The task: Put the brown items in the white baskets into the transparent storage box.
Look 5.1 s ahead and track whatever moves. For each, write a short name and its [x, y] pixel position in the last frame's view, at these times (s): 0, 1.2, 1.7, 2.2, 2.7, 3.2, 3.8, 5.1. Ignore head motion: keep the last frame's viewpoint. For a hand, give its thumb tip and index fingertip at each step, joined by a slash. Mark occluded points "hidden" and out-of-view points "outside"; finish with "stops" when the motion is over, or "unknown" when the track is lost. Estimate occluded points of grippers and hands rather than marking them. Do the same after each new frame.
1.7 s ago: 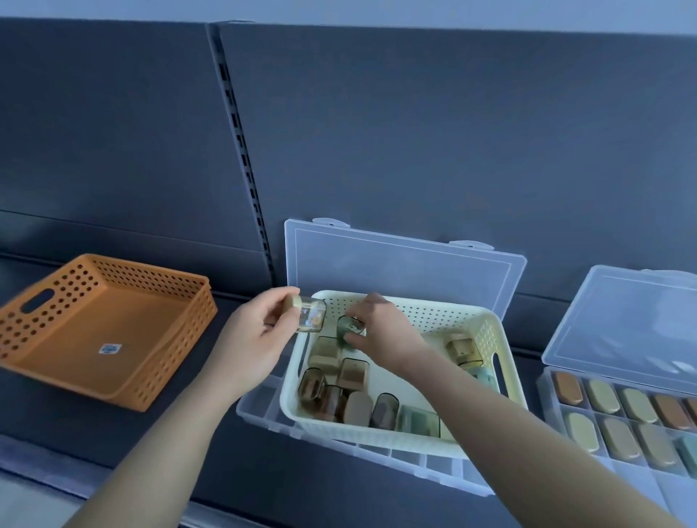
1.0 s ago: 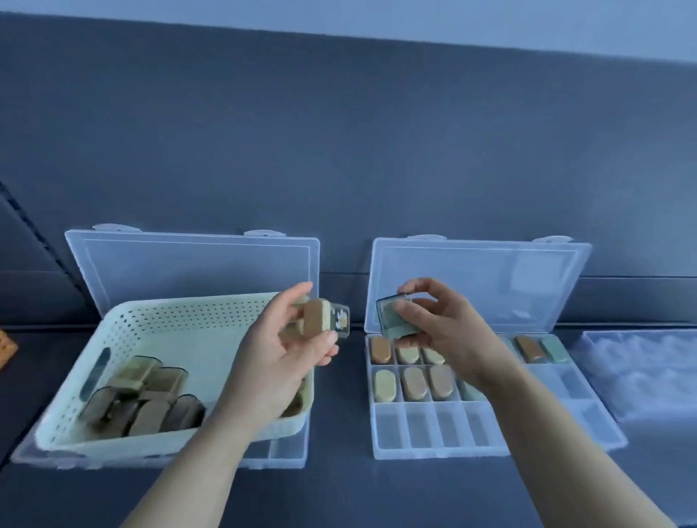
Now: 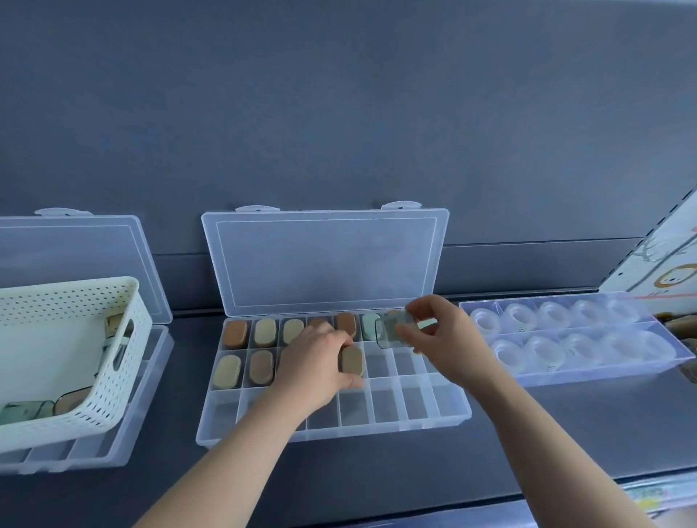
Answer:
green pencil sharpener: [394, 329] [380, 359] stops
cream pencil sharpener: outside outside outside outside outside outside [272, 316] hidden
beige pencil sharpener: outside outside outside [2, 364] [33, 350] [75, 299] [363, 299] [442, 346]
left hand: [368, 377]/[353, 335] [45, 346]/[49, 315] outside outside outside outside [276, 307]/[262, 311] [397, 352]/[393, 337]
right hand: [397, 323]/[405, 311] [137, 328]/[147, 302] outside outside [12, 346]/[28, 324] [59, 302]/[61, 295] [363, 298]/[353, 286] [430, 357]/[451, 358]

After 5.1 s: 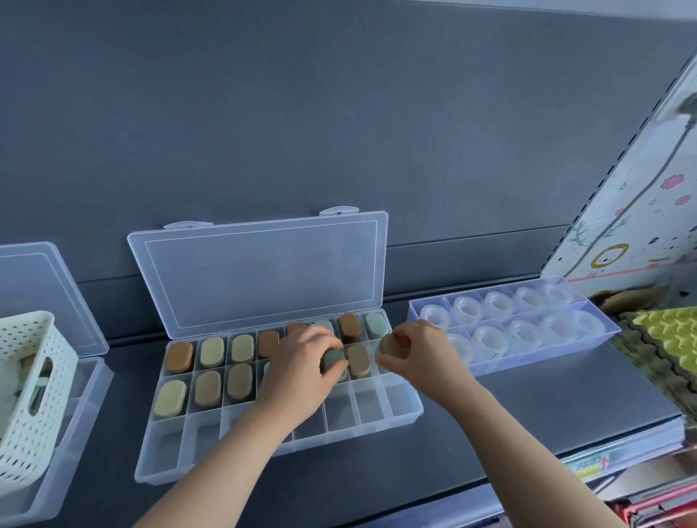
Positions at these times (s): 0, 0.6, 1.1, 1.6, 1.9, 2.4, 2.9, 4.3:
beige pencil sharpener: outside outside outside outside outside outside outside [147, 428]
green pencil sharpener: outside outside outside outside outside outside outside [213, 404]
large cream-white perforated basket: [24, 392] [24, 392] outside outside outside outside outside outside
left hand: [347, 357]/[343, 342] [238, 372]/[237, 348] outside outside outside outside outside [165, 458]/[158, 407]
right hand: [381, 358]/[400, 357] [264, 359]/[275, 326] outside outside outside outside outside [216, 418]/[216, 379]

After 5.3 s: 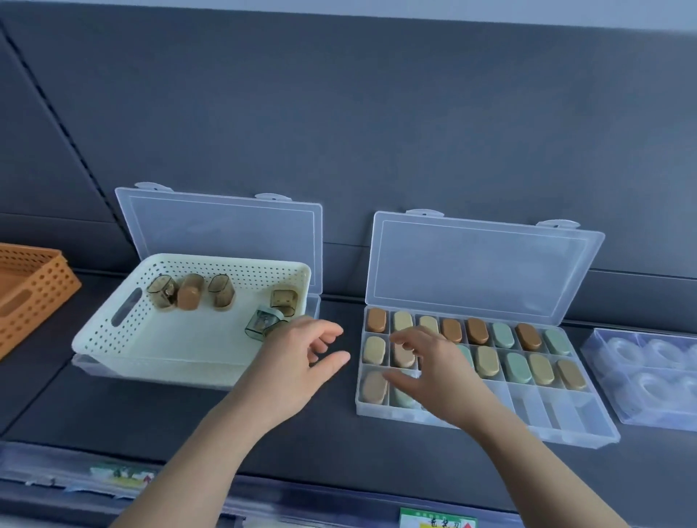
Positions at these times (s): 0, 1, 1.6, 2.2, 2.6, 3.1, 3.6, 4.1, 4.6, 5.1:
brown pencil sharpener: hidden [179, 280] [223, 289] [434, 375] [434, 393] stops
green pencil sharpener: [264, 323] [256, 319] [325, 288] [490, 360] [482, 389] [461, 397] stops
khaki pencil sharpener: [221, 291] [221, 291] [221, 291] [221, 291] [221, 291] [221, 291] [221, 291] [218, 289] [214, 287] [161, 277]
tan pencil sharpener: [283, 302] [283, 302] [283, 302] [283, 302] [283, 302] [283, 302] [283, 302] [283, 302] [258, 296] [233, 290]
left hand: [347, 352]/[347, 330] [163, 283]/[174, 272] [222, 261]/[233, 266] [445, 400]/[445, 354] [447, 410]/[443, 361] [391, 388]/[397, 355] [392, 380]/[388, 348] [270, 302]/[272, 272] [204, 305]/[208, 273] [169, 288]/[157, 257]
right hand: [382, 368]/[385, 339] [251, 319]/[253, 291] [314, 291]/[325, 269] [500, 366]/[493, 336] [484, 398]/[484, 367] [460, 400]/[456, 366] [428, 386]/[429, 364] [314, 301]/[317, 279] [256, 277]/[258, 260] [215, 289]/[220, 281]

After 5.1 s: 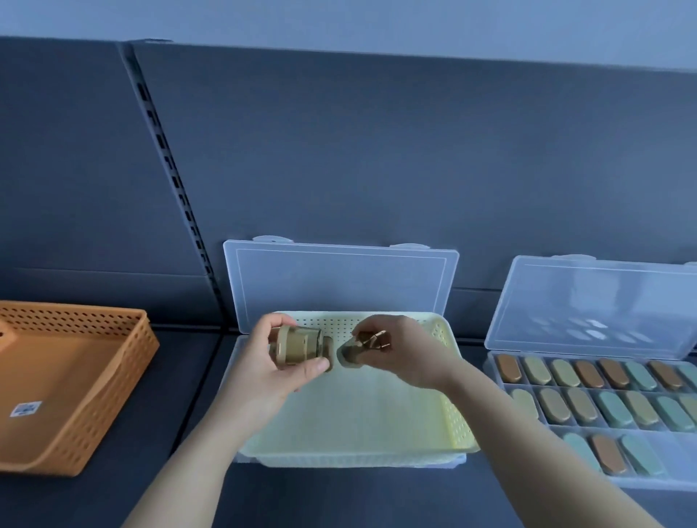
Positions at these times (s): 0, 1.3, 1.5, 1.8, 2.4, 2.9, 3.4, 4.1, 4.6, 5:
khaki pencil sharpener: [298, 345] [670, 453] [671, 453] [673, 458] stops
tan pencil sharpener: [359, 348] outside outside outside outside stops
beige pencil sharpener: [281, 354] [281, 354] [281, 354] [281, 354] [281, 354] [280, 351] [280, 349] [359, 324] [644, 370] outside
brown pencil sharpener: [308, 350] [308, 350] [308, 350] [308, 350] [308, 350] [308, 350] [314, 354] [419, 318] outside outside
left hand: [327, 363]/[304, 326] outside/[656, 430] outside/[655, 422] [673, 459]/[626, 416] [675, 451]/[640, 407] [378, 386]/[372, 360] [291, 359]/[296, 322] [357, 341]/[353, 312] [673, 365]/[628, 339] outside
right hand: [359, 355]/[357, 343] outside outside outside outside/[695, 417] [479, 363]/[464, 330] [320, 366]/[314, 353] [429, 322]/[414, 307] outside/[695, 362] outside

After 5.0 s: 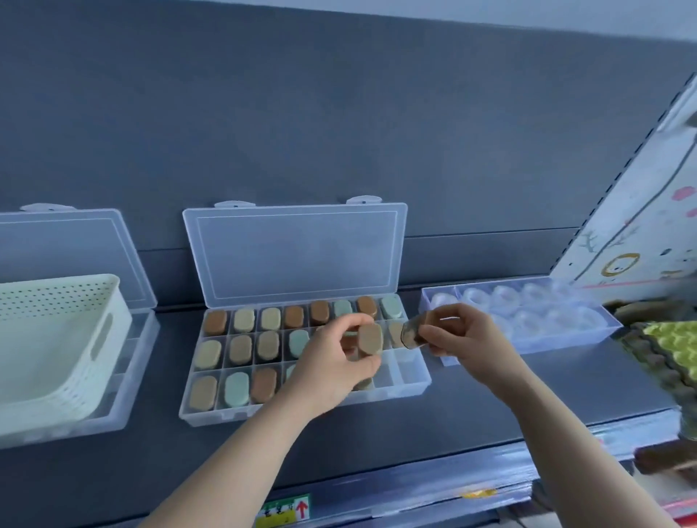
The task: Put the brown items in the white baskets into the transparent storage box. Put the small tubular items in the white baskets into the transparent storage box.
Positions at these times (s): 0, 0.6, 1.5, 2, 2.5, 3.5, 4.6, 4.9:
beige pencil sharpener: [368, 339] [386, 369] [381, 371] [381, 371] hidden hidden hidden hidden
brown pencil sharpener: [417, 330] [429, 352] [393, 371] [366, 386] hidden hidden hidden hidden
large cream-white perforated basket: [52, 348] [52, 348] [52, 348] [52, 348] [20, 357] hidden outside outside
left hand: [382, 360]/[376, 321] [403, 383]/[389, 347] [345, 357]/[337, 327] [2, 384]/outside outside unknown
right hand: [423, 332]/[428, 322] [422, 359]/[429, 339] [378, 351]/[378, 327] [99, 352]/[123, 316] [25, 371]/[80, 337] outside unknown

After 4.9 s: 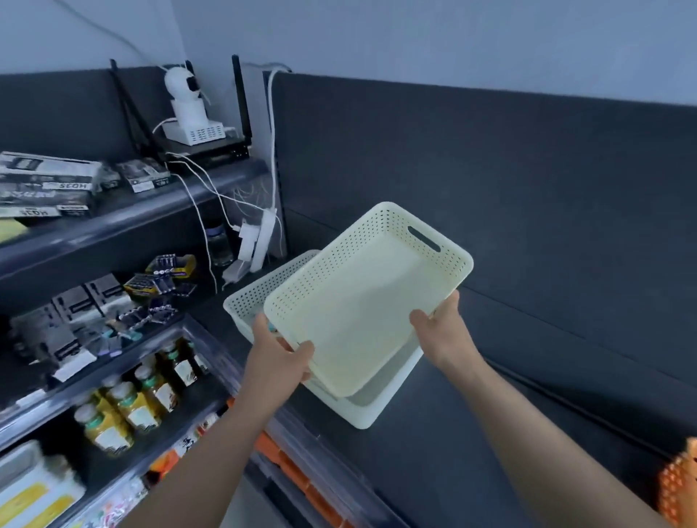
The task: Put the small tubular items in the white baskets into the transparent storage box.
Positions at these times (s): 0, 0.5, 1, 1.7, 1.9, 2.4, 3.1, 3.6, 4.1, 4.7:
large cream-white perforated basket: [368, 298] [372, 321] [388, 338] [377, 332] [377, 332] [377, 332] [377, 332] hidden hidden hidden
small white basket of tubular items: [259, 296] [259, 296] [259, 296] [259, 296] [279, 296] [254, 235] outside hidden hidden outside
left hand: [308, 342]/[274, 302] [302, 306]/[284, 321] [326, 331]/[308, 339] [241, 288]/[245, 273] [250, 295]/[257, 293] [227, 237]/[231, 235] [520, 407]/[516, 433] outside outside outside
right hand: [419, 313]/[430, 293] [424, 335]/[422, 337] [433, 354]/[442, 345] [274, 311]/[307, 300] [288, 327]/[313, 331] [279, 291]/[277, 266] outside unknown

